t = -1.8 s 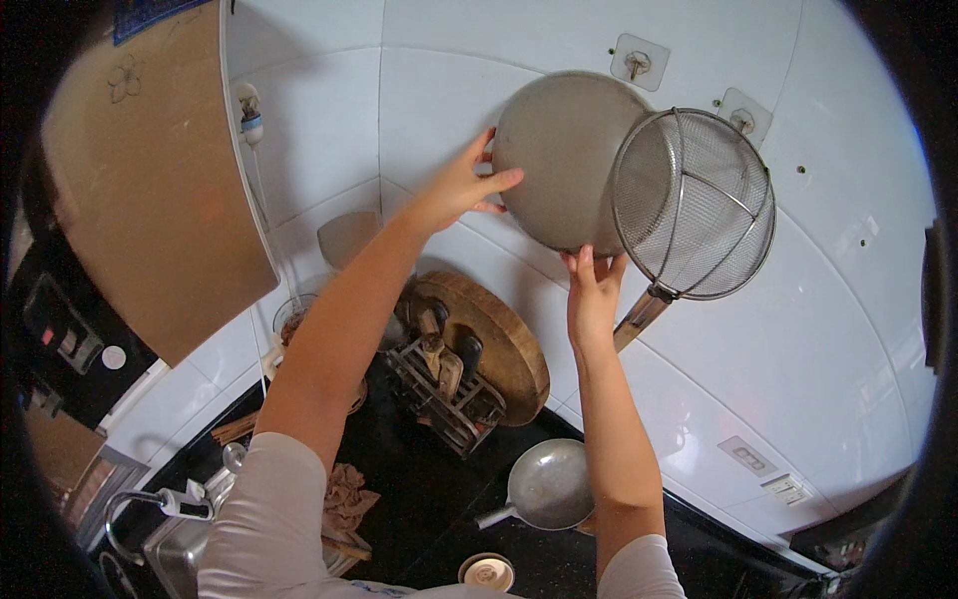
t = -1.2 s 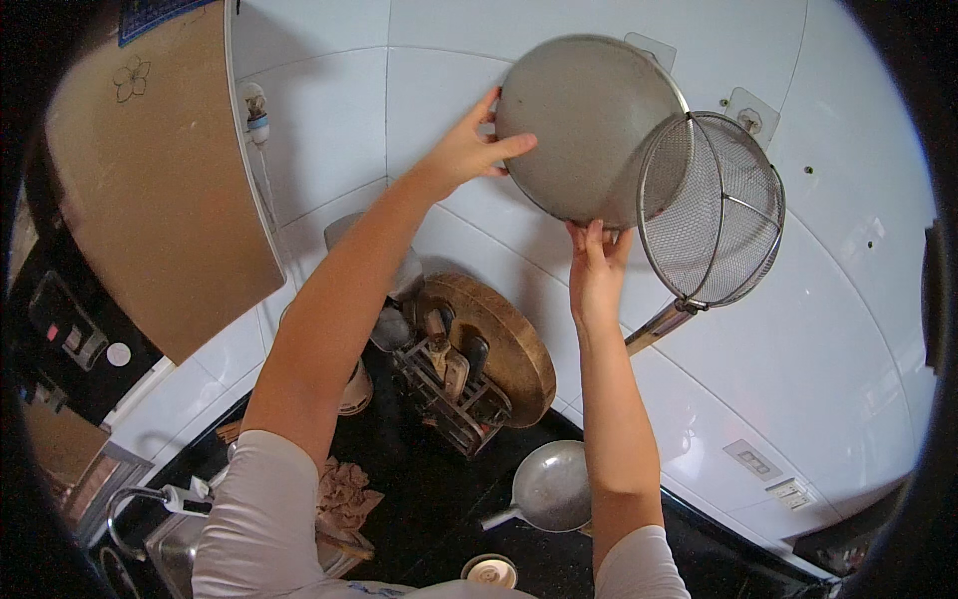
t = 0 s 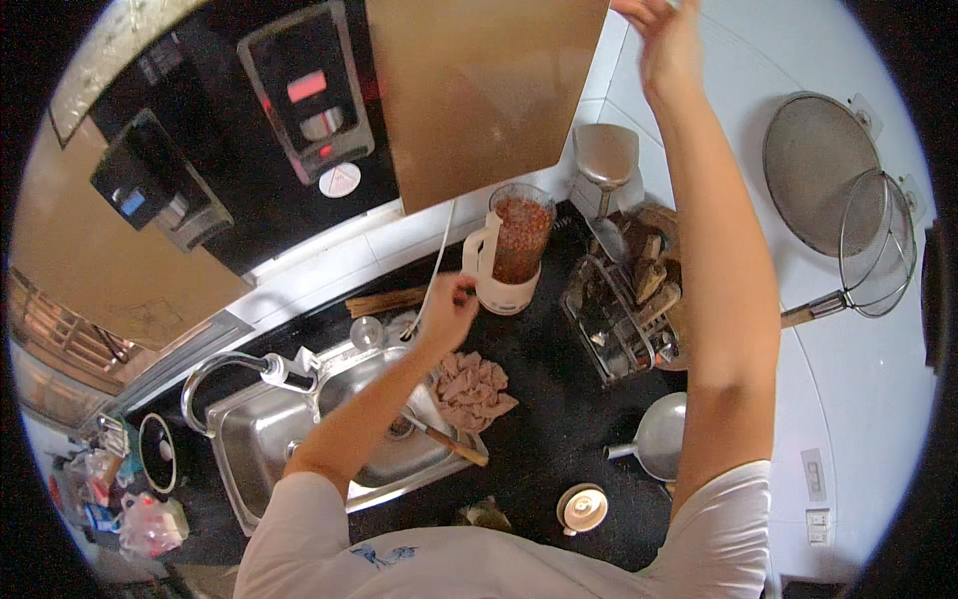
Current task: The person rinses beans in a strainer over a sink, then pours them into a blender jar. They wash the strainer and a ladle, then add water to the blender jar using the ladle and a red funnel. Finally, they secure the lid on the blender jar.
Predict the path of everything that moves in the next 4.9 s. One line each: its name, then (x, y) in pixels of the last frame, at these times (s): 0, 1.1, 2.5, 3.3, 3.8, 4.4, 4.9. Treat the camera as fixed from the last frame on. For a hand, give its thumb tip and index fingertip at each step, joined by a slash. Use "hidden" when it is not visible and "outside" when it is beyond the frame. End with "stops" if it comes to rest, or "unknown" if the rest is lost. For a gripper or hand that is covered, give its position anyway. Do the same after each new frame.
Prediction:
blender jar with beans: (513, 250) (500, 265) (589, 379) outside outside outside outside
left hand: (476, 300)/(470, 282) (485, 342)/(477, 300) (571, 429)/(586, 314) outside outside unknown
right hand: outside (508, 290)/(505, 308) (631, 428)/(606, 450) unknown

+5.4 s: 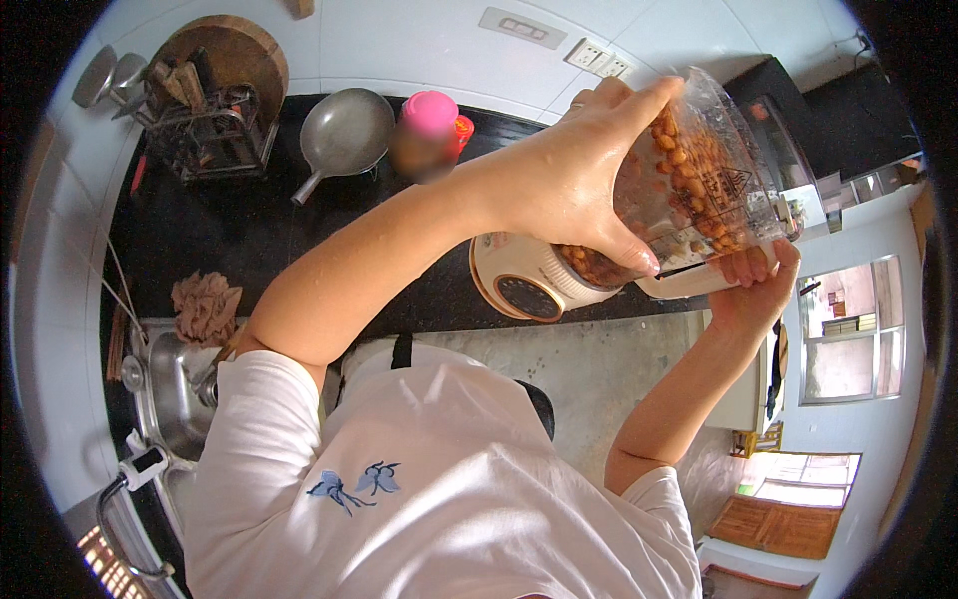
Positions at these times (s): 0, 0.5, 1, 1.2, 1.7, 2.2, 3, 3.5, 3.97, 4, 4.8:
blender jar with beans: (666, 198) (663, 199) (658, 195) (647, 190) (589, 173) (539, 185) (499, 247) (499, 264) (491, 263) (492, 262) (495, 287)
left hand: (643, 258)/(676, 83) (638, 254)/(671, 83) (633, 249)/(663, 79) (624, 243)/(655, 78) (576, 221)/(587, 81) (526, 241)/(509, 124) (491, 299)/(464, 204) (481, 312)/(475, 216) (401, 216)/(381, 146) (382, 192)/(355, 132) outside
right hand: (781, 236)/(768, 273) (777, 234)/(766, 268) (768, 227)/(760, 259) (760, 222)/(751, 251) (717, 197)/(691, 223) (626, 225)/(599, 235) (569, 282)/(544, 305) (557, 303)/(538, 330) (553, 286)/(536, 289) (553, 285)/(537, 288) (553, 310)/(557, 302)

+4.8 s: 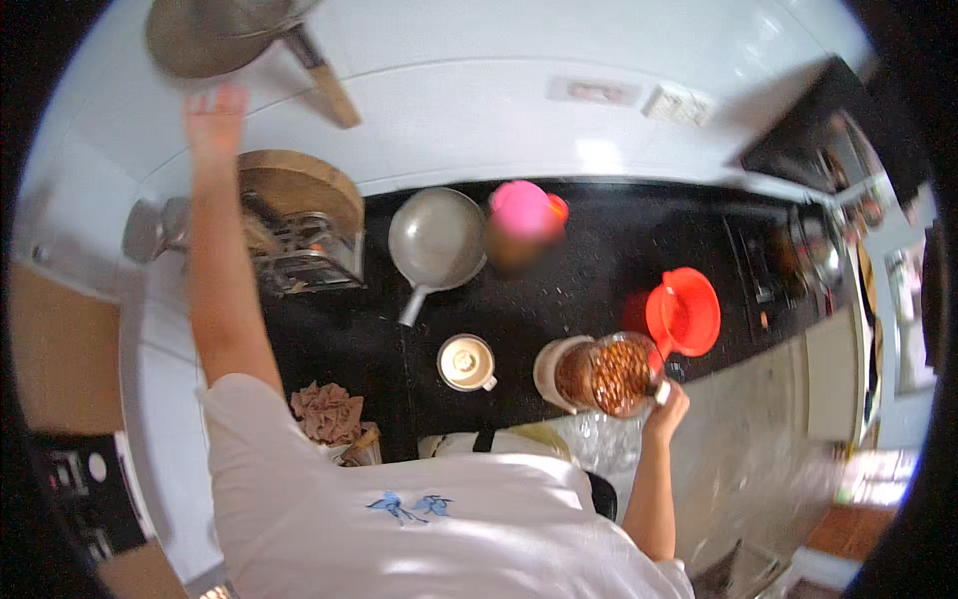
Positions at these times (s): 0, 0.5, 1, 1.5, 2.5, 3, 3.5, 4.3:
blender jar with beans: (603, 374) (598, 374) (585, 377) (587, 381) (576, 340) stops
left hand: (189, 98)/(207, 90) (253, 155)/(266, 145) (575, 432)/(549, 357) (587, 407)/(550, 358) (551, 406)/(484, 389) outside outside outside
right hand: (658, 391)/(661, 380) (666, 383)/(644, 381) (643, 401)/(638, 414) (638, 401)/(640, 415) (666, 357)/(672, 339) (493, 469)/(485, 462) outside outside

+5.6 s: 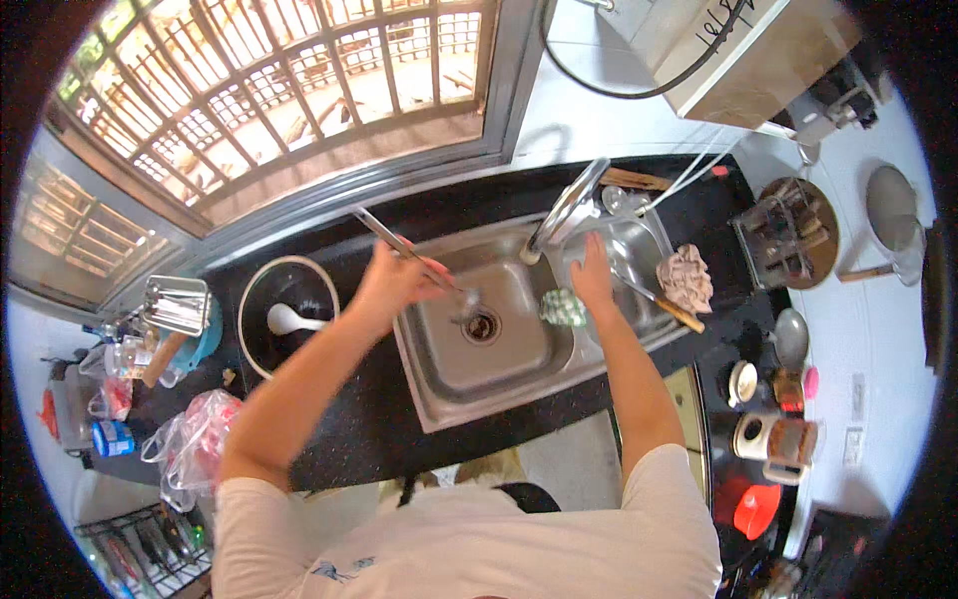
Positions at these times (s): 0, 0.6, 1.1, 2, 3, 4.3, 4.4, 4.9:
steel ladle: (427, 270) (510, 266) (500, 267) (469, 280) hidden (827, 470) (828, 465) (829, 461)
left hand: (425, 254)/(414, 242) (514, 261)/(516, 259) (498, 263)/(498, 261) (495, 271)/(503, 276) (451, 342)/(473, 322) (746, 430)/(761, 411) (758, 443)/(770, 428) (744, 513)/(760, 491)
right hand: (575, 257)/(588, 232) (567, 243)/(581, 212) (576, 236)/(586, 215) (547, 245)/(538, 247) (480, 380)/(472, 350) (829, 477)/(829, 475) (830, 470)/(829, 468) (832, 465)/(831, 462)

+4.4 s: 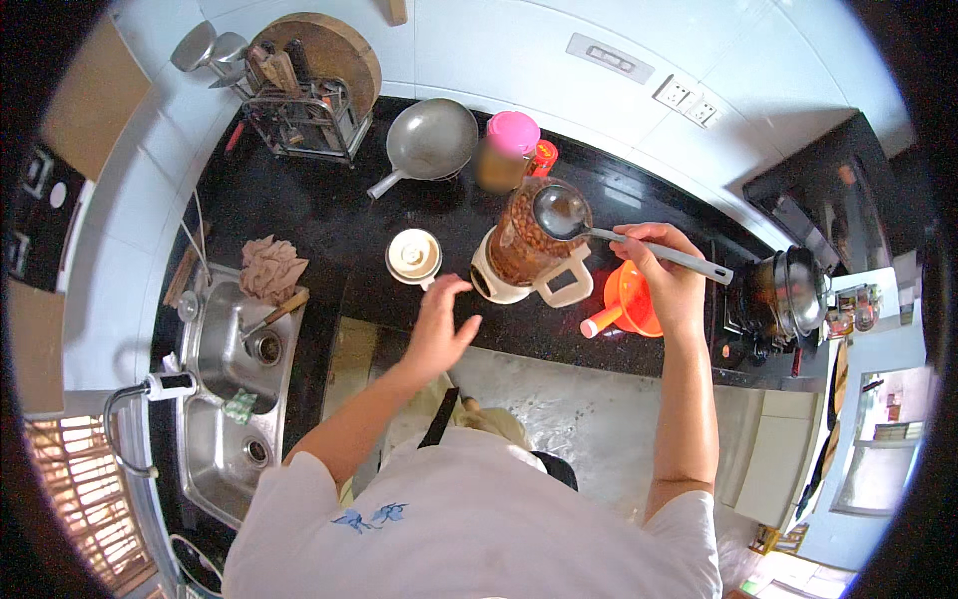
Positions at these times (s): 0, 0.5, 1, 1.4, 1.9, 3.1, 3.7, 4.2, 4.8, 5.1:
steel ladle: (614, 237) (621, 217) (608, 216) (592, 216) (574, 211) stops
red plastic water scoop: (633, 299) (641, 292) (634, 335) (511, 399) (455, 336) hidden (447, 307) stops
left hand: (475, 317)/(467, 287) (617, 338)/(609, 297) (600, 359)/(592, 353) (472, 442)/(460, 422) (417, 414)/(398, 392) unknown
right hand: (629, 240)/(627, 236) (636, 215)/(631, 210) (627, 207)/(633, 200) (617, 205)/(613, 204) (588, 200)/(586, 197) stops

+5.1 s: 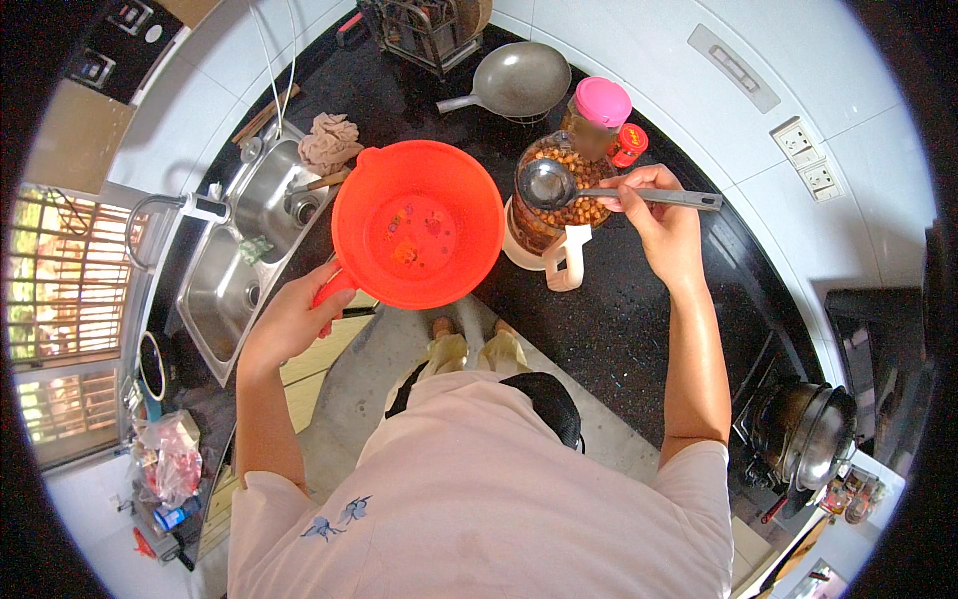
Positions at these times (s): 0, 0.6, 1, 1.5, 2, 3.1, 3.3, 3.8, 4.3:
steel ladle: (604, 192) (604, 192) (605, 193) (605, 193) (604, 194) (506, 227) (487, 238) (607, 191) (603, 195)
left hand: (349, 295)/(348, 263) (351, 294)/(355, 264) (353, 295)/(355, 265) (354, 295)/(355, 261) (355, 295)/(355, 267) (334, 299)/(340, 270) (329, 297)/(337, 264) (342, 284)/(344, 260) (352, 286)/(352, 260)

